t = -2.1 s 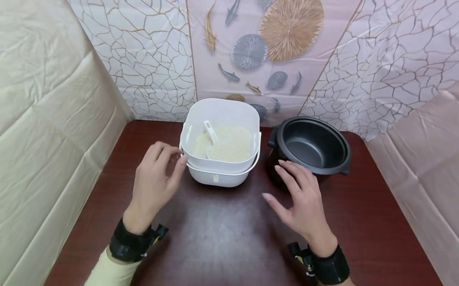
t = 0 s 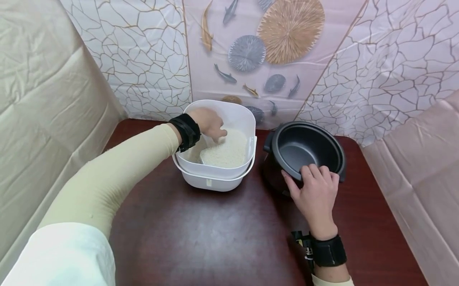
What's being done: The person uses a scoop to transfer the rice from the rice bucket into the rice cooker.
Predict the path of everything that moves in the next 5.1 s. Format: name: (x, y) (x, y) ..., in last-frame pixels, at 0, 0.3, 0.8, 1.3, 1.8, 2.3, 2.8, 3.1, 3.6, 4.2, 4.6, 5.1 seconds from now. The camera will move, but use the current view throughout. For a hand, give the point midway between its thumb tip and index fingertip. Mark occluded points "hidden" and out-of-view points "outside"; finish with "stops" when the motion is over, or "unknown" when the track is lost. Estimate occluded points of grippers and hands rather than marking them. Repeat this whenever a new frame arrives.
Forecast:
white plastic rice scoop: (212, 150) (213, 150) (213, 149) (215, 150) (214, 151) (213, 152) (214, 151) (219, 146) (219, 144) (216, 143) stops
left hand: (225, 133) (224, 132) (224, 128) (223, 134) (215, 145) (214, 147) (212, 144) (215, 136) (216, 132) (211, 128) stops

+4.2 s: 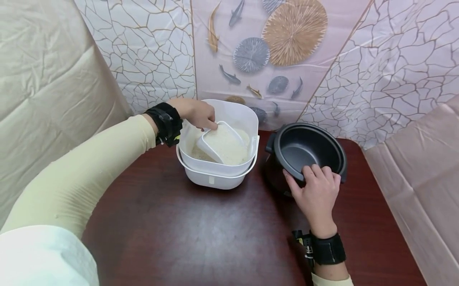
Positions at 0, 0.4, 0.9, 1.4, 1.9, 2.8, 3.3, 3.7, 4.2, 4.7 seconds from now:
white plastic rice scoop: (220, 141) (220, 140) (221, 139) (221, 133) (221, 128) (230, 119) (245, 119) (258, 120) (273, 121) (279, 123)
left hand: (215, 127) (213, 125) (213, 125) (213, 121) (213, 116) (216, 104) (232, 104) (244, 104) (260, 106) (268, 108)

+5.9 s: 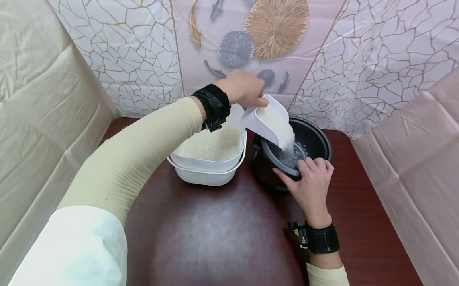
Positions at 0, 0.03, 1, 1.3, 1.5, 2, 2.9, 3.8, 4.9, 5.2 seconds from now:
white plastic rice scoop: (267, 120) (267, 120) (266, 120) (267, 120) (269, 121) (269, 120) (270, 120) (273, 121) (279, 121) (283, 121)
left hand: (262, 101) (261, 101) (261, 101) (262, 103) (263, 103) (265, 101) (270, 101) (273, 101) (281, 103) (283, 103)
right hand: (290, 172) (290, 172) (290, 172) (289, 173) (289, 172) (290, 173) (290, 174) (300, 160) (308, 164) (307, 164)

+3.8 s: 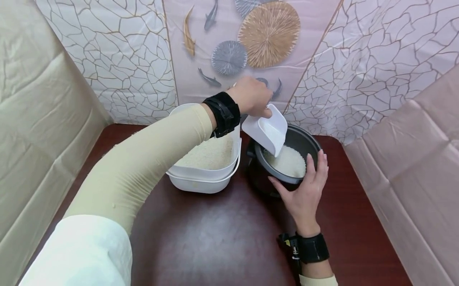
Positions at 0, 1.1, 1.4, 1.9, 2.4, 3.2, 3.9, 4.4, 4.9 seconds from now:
white plastic rice scoop: (266, 128) (272, 128) (276, 128) (281, 127) (283, 124) (274, 114) (225, 111) (198, 119) (191, 126)
left hand: (266, 108) (274, 110) (276, 110) (281, 112) (283, 111) (261, 99) (209, 102) (184, 110) (186, 115)

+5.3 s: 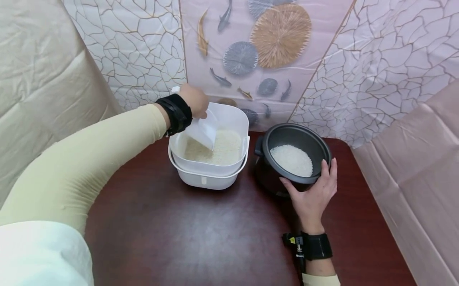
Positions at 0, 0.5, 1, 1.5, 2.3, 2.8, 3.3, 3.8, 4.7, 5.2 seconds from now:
white plastic rice scoop: (201, 127) (202, 134) (202, 140) (202, 142) (204, 143) (204, 143) (211, 144) (213, 145) (217, 143) (217, 144)
left hand: (204, 114) (210, 116) (211, 121) (211, 122) (209, 126) (208, 127) (214, 133) stops

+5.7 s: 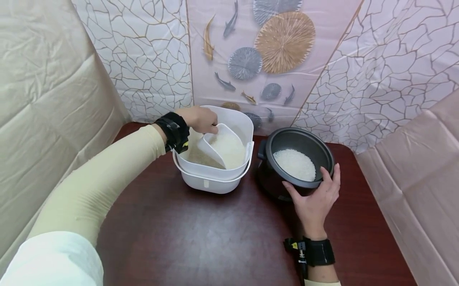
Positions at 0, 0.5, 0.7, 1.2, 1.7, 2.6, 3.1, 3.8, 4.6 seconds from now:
white plastic rice scoop: (220, 144) (218, 143) (218, 142) (217, 139) (215, 134) (219, 124) (227, 119) (247, 117) (267, 127)
left hand: (216, 131) (212, 128) (212, 128) (209, 125) (206, 120) (206, 110) (214, 105) (234, 102) (255, 112)

